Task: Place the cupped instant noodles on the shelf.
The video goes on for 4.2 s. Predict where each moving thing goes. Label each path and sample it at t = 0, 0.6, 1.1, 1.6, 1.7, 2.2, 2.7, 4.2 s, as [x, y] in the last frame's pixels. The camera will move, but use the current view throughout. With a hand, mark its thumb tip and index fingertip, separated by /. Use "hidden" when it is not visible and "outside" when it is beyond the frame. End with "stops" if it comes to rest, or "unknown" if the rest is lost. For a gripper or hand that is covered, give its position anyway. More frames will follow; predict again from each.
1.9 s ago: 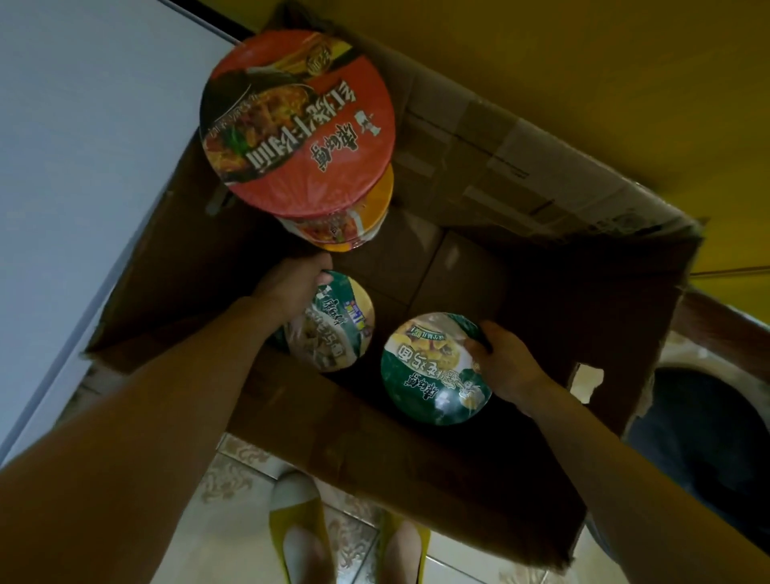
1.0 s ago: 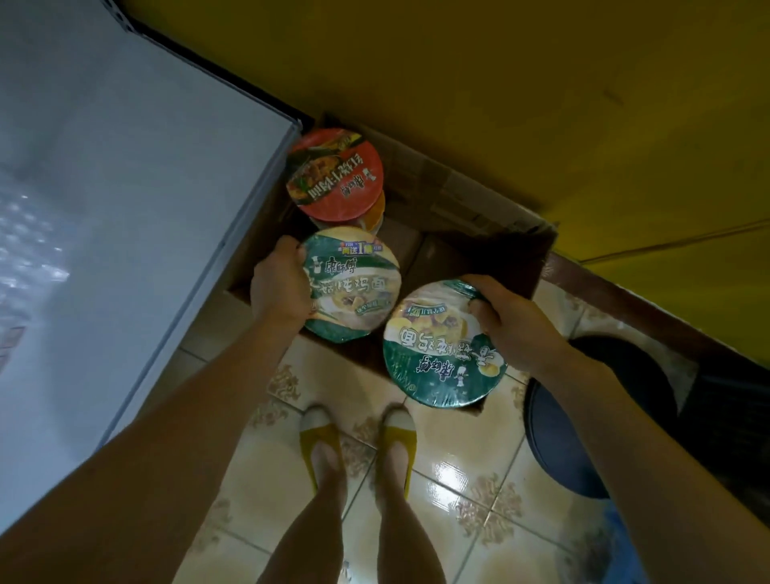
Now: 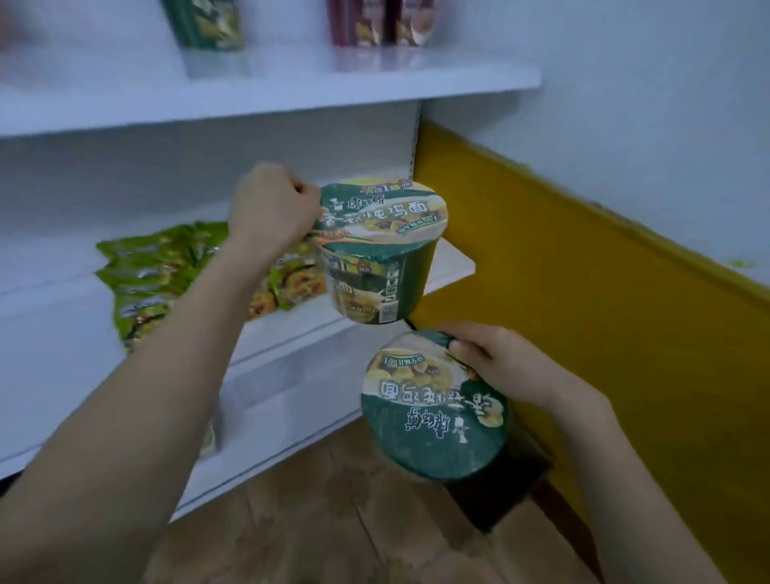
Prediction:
green noodle cup with promo label: [378, 250] outside outside outside outside outside outside outside
green noodle cup: [436, 405] outside outside outside outside [281, 3] [270, 15] [258, 2]
right hand: [447, 337]/[427, 327] outside outside outside outside outside outside outside

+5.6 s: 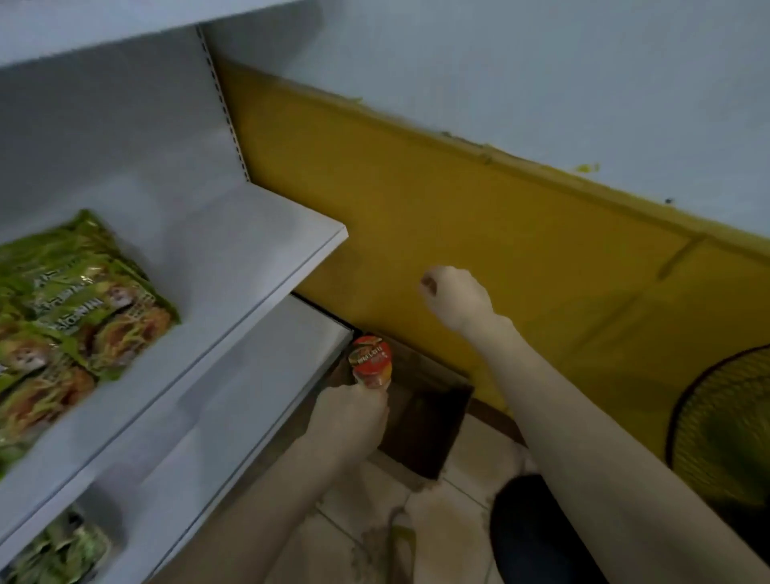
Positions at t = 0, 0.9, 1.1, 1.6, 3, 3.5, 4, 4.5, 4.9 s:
red beef noodle cup: [371, 358] [371, 358] [371, 358] [371, 356] [381, 317] [352, 277] hidden hidden hidden
orange noodle cup: [375, 380] [375, 380] [375, 380] [376, 381] [383, 380] [375, 394] outside hidden hidden
left hand: [388, 393]/[379, 394] [362, 383]/[355, 392] [363, 370]/[354, 380] [363, 361]/[354, 364] [351, 310]/[353, 318] [275, 255]/[282, 276] unknown
right hand: [426, 279]/[427, 287] [408, 378]/[409, 382] [405, 389]/[405, 393] [388, 371]/[391, 376] [406, 364]/[406, 371] [403, 346]/[409, 366] outside unknown

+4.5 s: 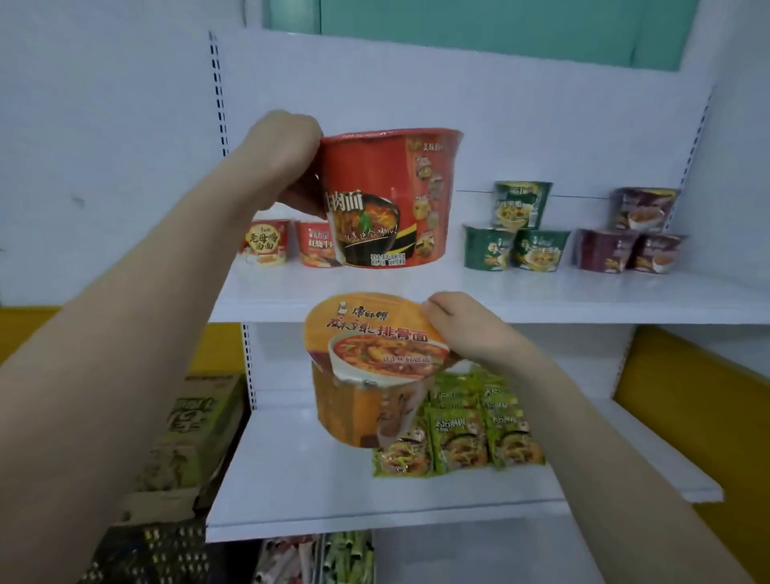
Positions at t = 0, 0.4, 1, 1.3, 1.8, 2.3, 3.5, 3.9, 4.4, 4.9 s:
red beef noodle cup: [387, 197] [369, 134] [388, 155] [379, 165] [370, 173] [364, 176] [319, 196] stops
orange noodle cup: [375, 368] [380, 273] [436, 245] [438, 249] [434, 245] stops
left hand: [311, 155]/[331, 177] [302, 99]/[323, 124] [347, 138]/[358, 150] [342, 148]/[352, 159] [335, 155]/[344, 166] [330, 158]/[340, 166] [290, 169]/[297, 179] [283, 151]/[278, 171] [392, 227]/[380, 236] [608, 383]/[579, 393]
right hand: [418, 296]/[418, 324] [422, 222]/[413, 239] [469, 217]/[464, 226] [466, 225]/[460, 233] [460, 227]/[456, 230] [454, 224]/[452, 231] [463, 233]/[461, 243] [459, 235]/[453, 245] [443, 239]/[443, 243] [625, 300]/[624, 307]

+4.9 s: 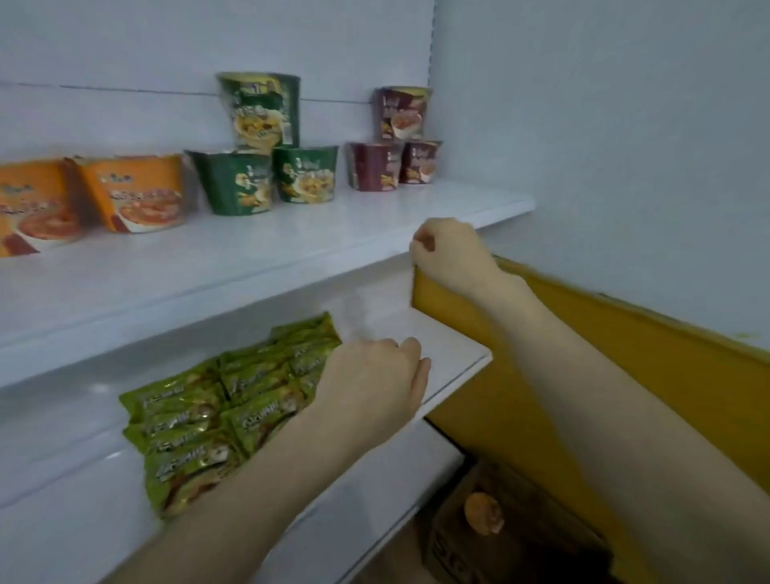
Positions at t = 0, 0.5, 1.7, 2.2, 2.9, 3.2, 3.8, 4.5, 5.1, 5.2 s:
orange noodle cup: [484, 513] [484, 513] [484, 513] [493, 527] [542, 473] [554, 423] [393, 423] outside [8, 85] [21, 81]
left hand: [423, 362]/[394, 388] [553, 499]/[536, 501] [480, 523]/[468, 525] [485, 532]/[472, 529] [503, 494]/[497, 493] [523, 463]/[509, 467] [355, 576]/outside outside outside outside
right hand: [416, 236]/[416, 243] [619, 409]/[617, 413] [511, 523]/[514, 528] [503, 525]/[506, 525] [567, 460]/[567, 469] [586, 402]/[587, 414] [435, 340]/[439, 376] outside [75, 47]/[58, 51] [83, 50]/[67, 56]

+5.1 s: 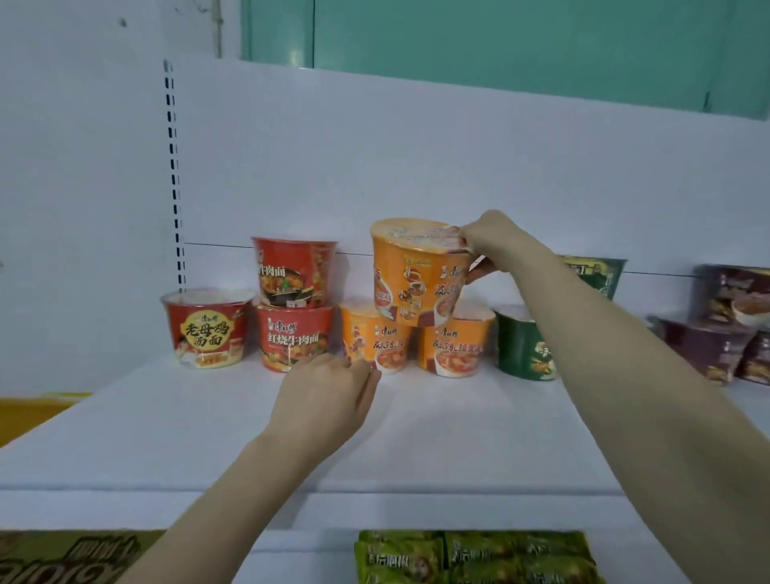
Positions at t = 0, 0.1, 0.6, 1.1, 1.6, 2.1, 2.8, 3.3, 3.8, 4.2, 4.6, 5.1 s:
left hand: [371, 370]/[345, 398] [375, 361]/[351, 387] [388, 381]/[364, 400] [398, 402]/[377, 402] [395, 407]/[377, 406] [397, 407]/[374, 411] [298, 395]/[286, 382] [172, 337]/[176, 313] [181, 327]/[184, 292] [184, 339]/[175, 293] [175, 381]/[183, 344] [170, 397]/[192, 380]
right hand: [466, 247]/[460, 252] [464, 245]/[456, 251] [454, 251]/[451, 267] [449, 255]/[445, 264] [451, 244]/[446, 263] [452, 210]/[463, 225] [308, 279]/[310, 275] [223, 300]/[231, 290] [216, 310]/[224, 303] [201, 312]/[206, 299] [199, 312]/[204, 290] [200, 300]/[200, 283]

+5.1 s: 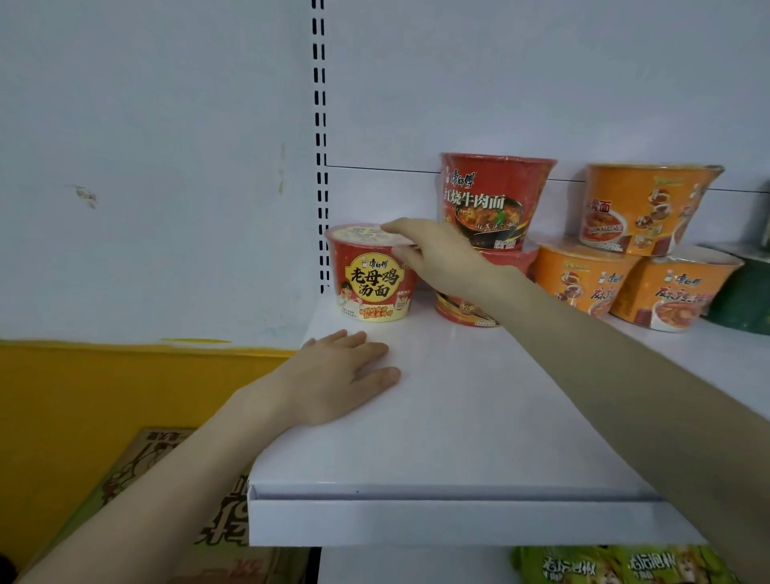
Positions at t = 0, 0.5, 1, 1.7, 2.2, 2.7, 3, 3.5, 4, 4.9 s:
red beef noodle cup: [494, 201] [494, 201] [494, 201] [503, 200] [510, 202] [509, 201] [510, 201] [516, 202] [518, 201] [524, 203]
red beef noodle cup: [472, 301] [472, 301] [472, 301] [487, 287] [490, 287] [494, 286] [496, 286] [508, 286] stops
left hand: [398, 367]/[394, 341] [402, 370]/[395, 351] [494, 313]/[476, 292] [485, 259]/[479, 241] [483, 256]/[477, 239] [474, 250]/[472, 244] [479, 248]/[472, 242] [491, 254]/[477, 241] [551, 373]/[510, 381] [615, 388]/[570, 384]
right hand: [394, 242]/[382, 220] [555, 200]/[545, 188] [561, 158]/[563, 138] [541, 162]/[534, 154] [531, 166]/[529, 136] [537, 164]/[531, 150] [537, 165]/[532, 153] [529, 167]/[532, 152] [524, 162]/[529, 149] [734, 162]/[707, 164]

